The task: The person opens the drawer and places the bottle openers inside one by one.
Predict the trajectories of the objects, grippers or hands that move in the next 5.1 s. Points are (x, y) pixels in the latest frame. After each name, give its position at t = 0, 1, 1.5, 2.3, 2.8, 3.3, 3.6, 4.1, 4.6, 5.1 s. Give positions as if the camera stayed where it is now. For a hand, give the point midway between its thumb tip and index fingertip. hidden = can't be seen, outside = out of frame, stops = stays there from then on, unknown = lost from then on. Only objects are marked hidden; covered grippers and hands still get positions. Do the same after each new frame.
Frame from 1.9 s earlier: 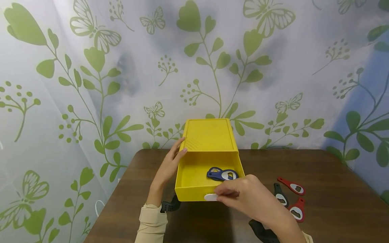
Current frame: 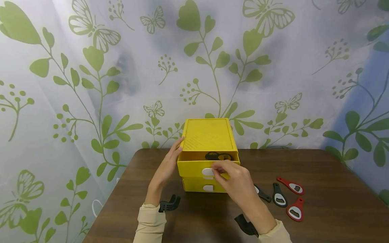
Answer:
yellow middle drawer: (208, 181) (208, 181) (208, 181) (208, 181) (205, 174) (205, 176) (206, 178) (206, 182) (207, 186) (208, 189)
right hand: (215, 172) (213, 161) (214, 161) (214, 175) (213, 177) (213, 179) (214, 184) (215, 192) (216, 200) (216, 205)

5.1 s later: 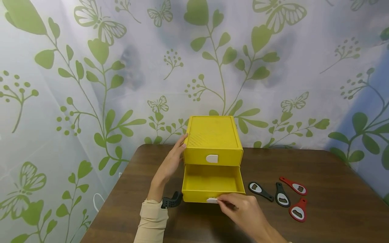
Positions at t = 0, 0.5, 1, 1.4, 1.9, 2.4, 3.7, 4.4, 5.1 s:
right hand: (220, 203) (221, 205) (219, 210) (221, 209) (240, 187) (274, 166) (293, 175) (292, 182) (293, 183)

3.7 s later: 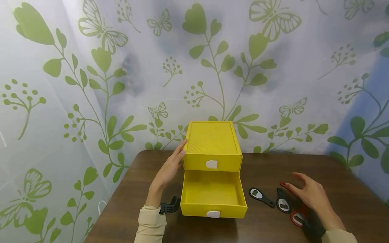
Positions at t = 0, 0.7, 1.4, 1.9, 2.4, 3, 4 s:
red bottle opener: (290, 188) (293, 191) (290, 188) (289, 187) (288, 182) (283, 172) (271, 166)
right hand: (293, 180) (292, 187) (294, 188) (292, 188) (291, 183) (287, 173) (276, 166)

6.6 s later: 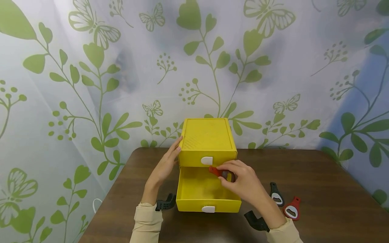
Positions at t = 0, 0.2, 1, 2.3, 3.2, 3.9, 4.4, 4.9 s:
red bottle opener: (222, 174) (221, 175) (221, 183) (218, 189) stops
right hand: (221, 175) (220, 177) (219, 181) (229, 173) (246, 166) (259, 167) (267, 167) (278, 171)

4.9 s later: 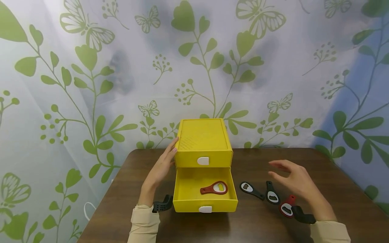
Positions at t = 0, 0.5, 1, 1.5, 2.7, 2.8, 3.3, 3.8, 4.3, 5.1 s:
red bottle opener: (288, 207) (288, 207) (288, 207) (288, 207) (281, 196) (281, 196) (280, 196) (278, 197) (278, 193) (274, 182)
black bottle opener: (272, 194) (272, 194) (272, 194) (272, 194) (265, 185) stops
right hand: (273, 169) (280, 174) (284, 183) (284, 193) (278, 192) (278, 193) (275, 194) (275, 194) (275, 191) (272, 178)

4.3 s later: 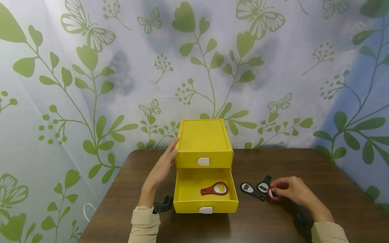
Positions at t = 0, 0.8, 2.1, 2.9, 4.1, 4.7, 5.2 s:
red bottle opener: (278, 193) (274, 182) (260, 172) (238, 172) (213, 185) (208, 195) (208, 195)
right hand: (275, 191) (272, 178) (259, 167) (238, 167) (211, 180) (211, 182) (211, 187)

